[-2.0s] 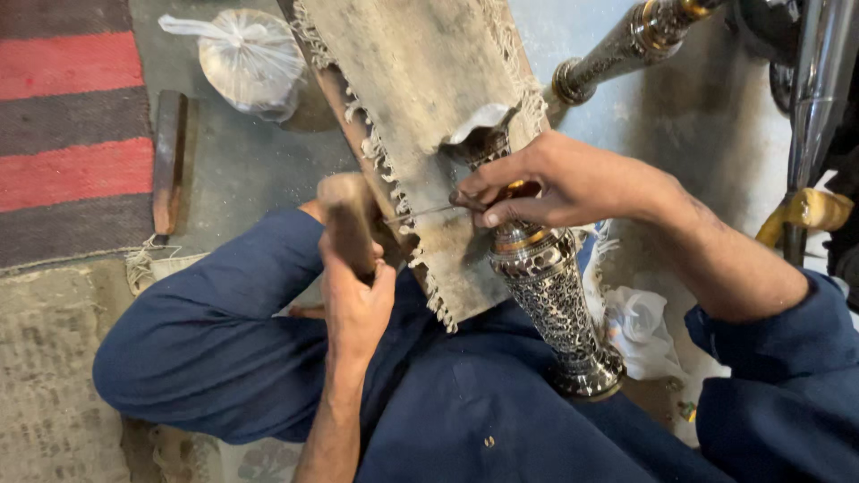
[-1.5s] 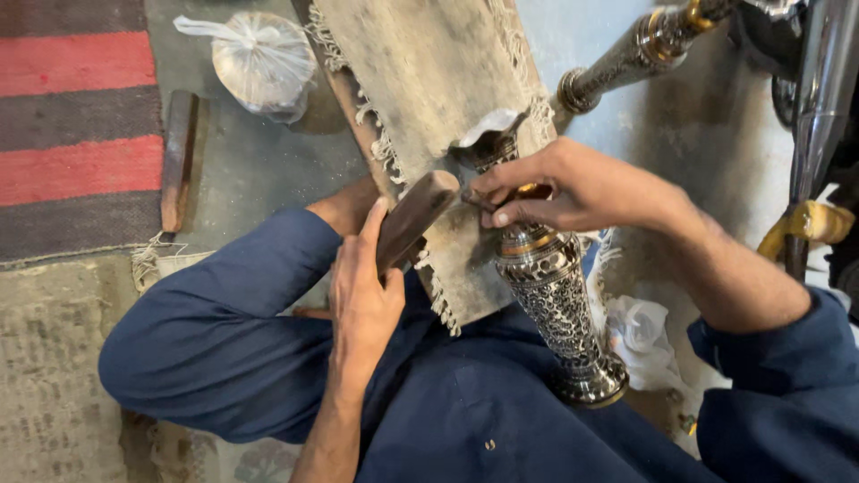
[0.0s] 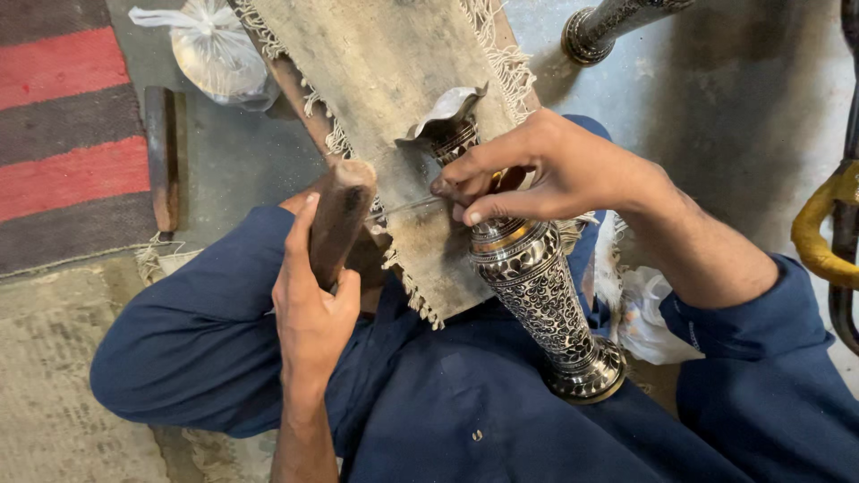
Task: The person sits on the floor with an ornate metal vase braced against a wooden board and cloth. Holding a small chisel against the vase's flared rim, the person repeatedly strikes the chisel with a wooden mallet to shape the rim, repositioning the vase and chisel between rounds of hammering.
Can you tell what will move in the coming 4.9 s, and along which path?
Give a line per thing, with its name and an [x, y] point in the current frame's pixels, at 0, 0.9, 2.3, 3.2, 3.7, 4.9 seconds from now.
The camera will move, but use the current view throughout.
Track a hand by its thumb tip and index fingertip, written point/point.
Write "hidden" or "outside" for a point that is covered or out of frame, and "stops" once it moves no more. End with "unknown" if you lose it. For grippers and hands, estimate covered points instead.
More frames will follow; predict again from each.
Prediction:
dark wooden mallet stick: [337, 231] [369, 213] [366, 206] [335, 236] [331, 244] [388, 191]
small chisel with red band: [455, 195] [456, 199] [463, 197] [478, 178] [481, 181] [487, 184]
left hand: [343, 265]/[305, 207] [348, 247]/[331, 180] [338, 231]/[310, 167] [338, 267]/[305, 208] [387, 279]/[351, 234] [353, 231]/[357, 147]
right hand: [474, 221]/[443, 180] [480, 219]/[449, 182] [482, 216]/[446, 180] [492, 195]/[461, 155] [498, 206]/[470, 165] [502, 206]/[476, 170]

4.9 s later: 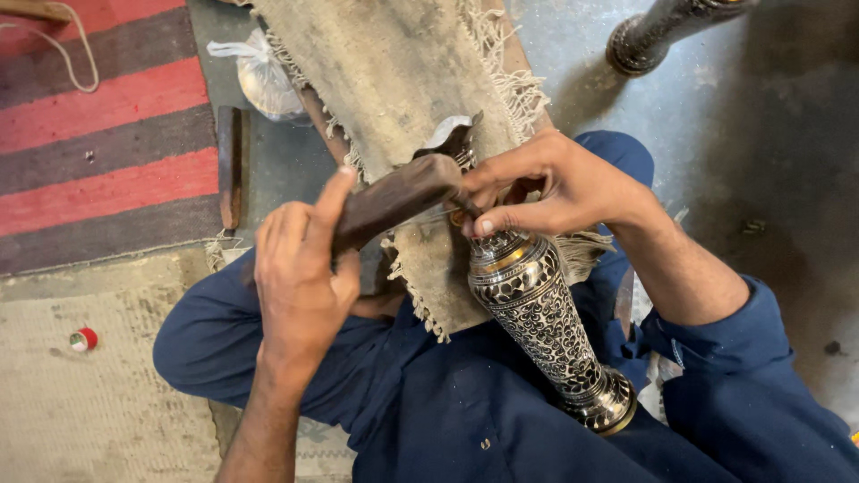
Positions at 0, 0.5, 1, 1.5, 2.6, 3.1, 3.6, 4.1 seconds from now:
dark wooden mallet stick: [365, 215] [345, 207] [342, 205] [351, 209] [337, 279] [389, 350] stops
small chisel with red band: [470, 209] [468, 209] [468, 208] [472, 211] [532, 155] [605, 186] [600, 219] [431, 224]
ornate metal vase with flared rim: [522, 286] [522, 286] [522, 286] [522, 286] [522, 286] [517, 300] [509, 304] [501, 301]
left hand: [346, 247]/[341, 173] [340, 240]/[336, 164] [345, 236]/[314, 164] [335, 235]/[347, 162] [353, 307]/[335, 257] [455, 159]/[433, 112] [464, 135]/[482, 123] [381, 327]/[389, 281]
right hand: [484, 231]/[460, 195] [485, 228]/[456, 194] [490, 228]/[456, 196] [490, 228]/[458, 203] [533, 161]/[519, 130] [598, 207]/[598, 164] [593, 235]/[596, 197] [439, 248]/[420, 209]

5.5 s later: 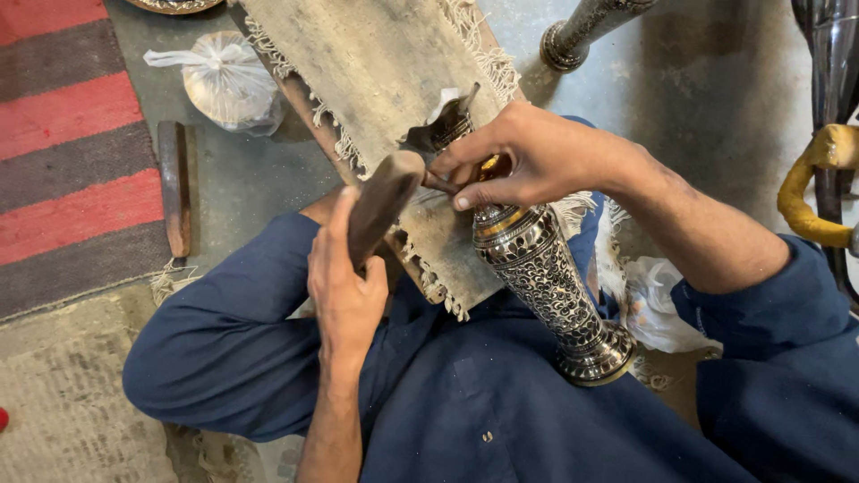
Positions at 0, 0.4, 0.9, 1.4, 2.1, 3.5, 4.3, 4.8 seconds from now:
dark wooden mallet stick: [376, 215] [377, 213] [332, 220] [371, 211] [330, 216] [313, 194] [315, 203] [385, 196]
small chisel with red band: [446, 186] [445, 185] [447, 186] [449, 185] [446, 181] [467, 173] [468, 177] [474, 177]
left hand: [370, 256]/[347, 193] [367, 258]/[346, 203] [358, 245]/[310, 190] [357, 250]/[345, 187] [371, 253]/[320, 205] [374, 235]/[332, 188] [361, 225]/[332, 189] [360, 235]/[356, 163]
right hand: [462, 209]/[431, 174] [465, 209]/[434, 175] [467, 206]/[436, 172] [468, 205]/[436, 175] [459, 201]/[433, 165] [486, 195]/[454, 159] [489, 194]/[458, 164] [491, 191]/[459, 163]

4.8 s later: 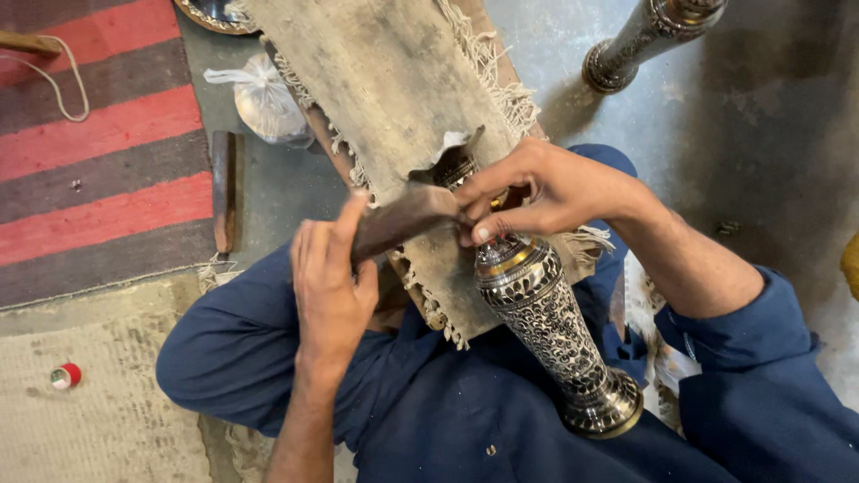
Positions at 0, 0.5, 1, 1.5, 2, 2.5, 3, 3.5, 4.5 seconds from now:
dark wooden mallet stick: [384, 228] [368, 228] [348, 234] [369, 236] [299, 280] [373, 250] [342, 223] [384, 226] [383, 223]
small chisel with red band: [464, 221] [463, 219] [466, 221] [452, 224] [485, 213] [479, 211] [476, 211] [478, 213] [484, 217]
left hand: [361, 261]/[356, 197] [357, 254]/[337, 194] [353, 258]/[334, 195] [349, 273]/[335, 212] [378, 298]/[328, 237] [375, 289]/[360, 239] [379, 260]/[341, 209] [361, 256]/[364, 187] [352, 255]/[366, 181]
right hand: [479, 237]/[452, 206] [482, 236]/[451, 208] [485, 234]/[450, 208] [475, 240]/[446, 212] [504, 226]/[468, 196] [499, 231]/[465, 200] [495, 232]/[464, 198] [497, 231]/[468, 197] [502, 229]/[467, 205]

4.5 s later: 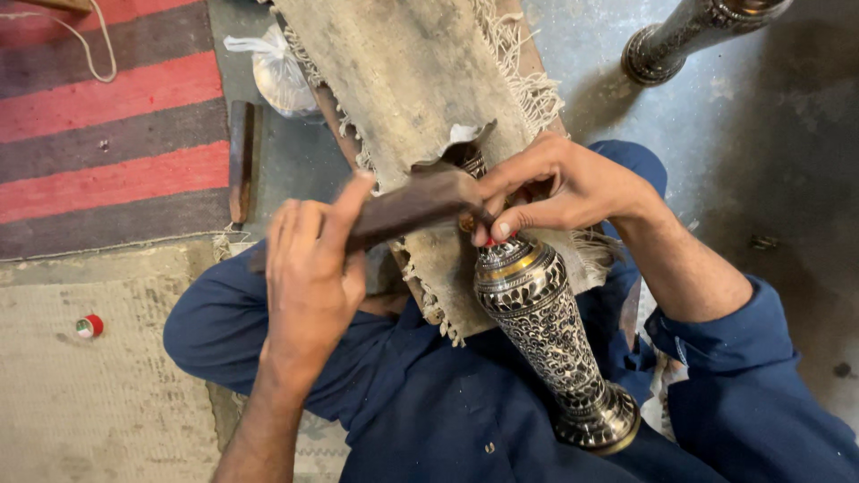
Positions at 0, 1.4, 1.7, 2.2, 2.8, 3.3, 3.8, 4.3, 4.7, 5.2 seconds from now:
dark wooden mallet stick: [378, 217] [367, 228] [362, 239] [379, 294] [394, 346] [394, 346] [394, 346] [392, 340] [278, 295] [335, 264]
small chisel with red band: [485, 220] [474, 221] [502, 189] [654, 285] hidden hidden [641, 283] [482, 236] [435, 251] [422, 253]
left hand: [346, 247]/[361, 175] [345, 254]/[338, 191] [342, 284]/[337, 219] [424, 278]/[459, 244] [442, 159]/[442, 111] [497, 135]/[516, 136] [459, 176]/[456, 148] [396, 364]/[389, 325] [345, 345]/[310, 290] [368, 324]/[348, 276]
right hand: [502, 235]/[468, 206] [494, 238]/[456, 202] [517, 198]/[494, 165] [660, 285]/[649, 273] [593, 300]/[586, 323] [589, 336]/[551, 324] [651, 302]/[644, 282] [480, 256]/[472, 202] [448, 277]/[426, 235] [439, 275]/[411, 238]

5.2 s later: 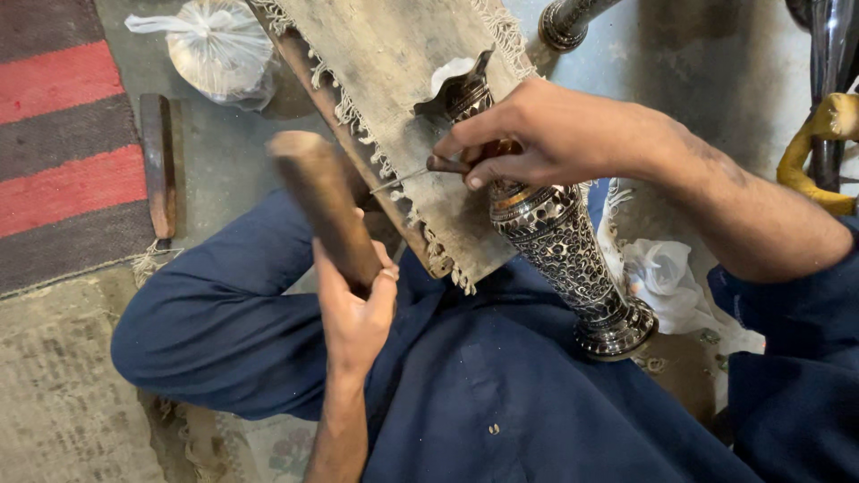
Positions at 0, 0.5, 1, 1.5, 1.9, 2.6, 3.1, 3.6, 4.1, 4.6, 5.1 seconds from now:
dark wooden mallet stick: [336, 221] [367, 227] [391, 216] [347, 219] [348, 217] [386, 204] [349, 211] [390, 214] [312, 236] [329, 199] [394, 183]
small chisel with red band: [452, 166] [450, 166] [454, 165] [455, 165] [456, 164] [459, 161] [454, 155] [458, 153] [482, 141] stops
left hand: [387, 275]/[358, 226] [397, 267]/[365, 226] [392, 257]/[366, 202] [383, 249]/[329, 204] [380, 243]/[330, 191] [385, 244]/[364, 181] [394, 245]/[347, 202] [382, 259]/[364, 197] [407, 247]/[344, 194] [394, 230]/[358, 194] [380, 230]/[367, 160]
right hand: [474, 184]/[437, 154] [477, 184]/[440, 155] [478, 183]/[440, 154] [481, 183]/[443, 157] [483, 182]/[442, 154] [482, 182]/[446, 155] [476, 178]/[442, 147] [481, 172]/[450, 144] [508, 163]/[475, 127] stops

